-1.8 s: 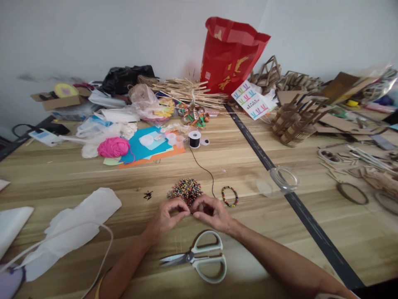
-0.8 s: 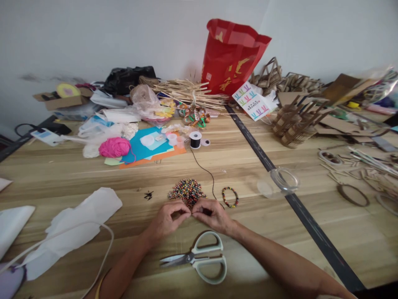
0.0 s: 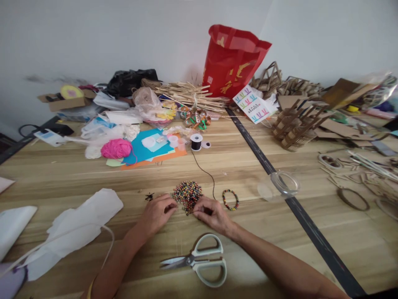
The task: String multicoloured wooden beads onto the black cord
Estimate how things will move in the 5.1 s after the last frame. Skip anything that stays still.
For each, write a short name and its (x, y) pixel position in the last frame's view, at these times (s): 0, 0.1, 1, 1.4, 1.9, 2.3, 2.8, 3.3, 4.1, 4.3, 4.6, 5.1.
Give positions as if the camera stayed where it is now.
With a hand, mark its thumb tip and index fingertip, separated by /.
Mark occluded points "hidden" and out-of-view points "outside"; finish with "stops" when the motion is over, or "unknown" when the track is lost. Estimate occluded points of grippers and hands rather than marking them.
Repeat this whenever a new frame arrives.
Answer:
left hand: (175, 207)/(177, 210) (175, 206)/(178, 209) (183, 214)/(185, 215) (186, 218)/(188, 219) stops

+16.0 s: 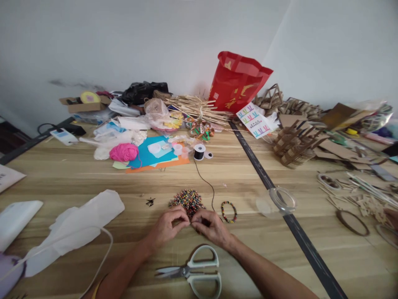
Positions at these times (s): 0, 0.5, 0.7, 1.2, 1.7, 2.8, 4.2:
left hand: (189, 222)/(188, 227) (179, 209)/(179, 214) (176, 208)/(177, 212) (175, 210)/(178, 213) (169, 202)/(174, 202) (173, 211)/(180, 208) (184, 193)/(188, 187)

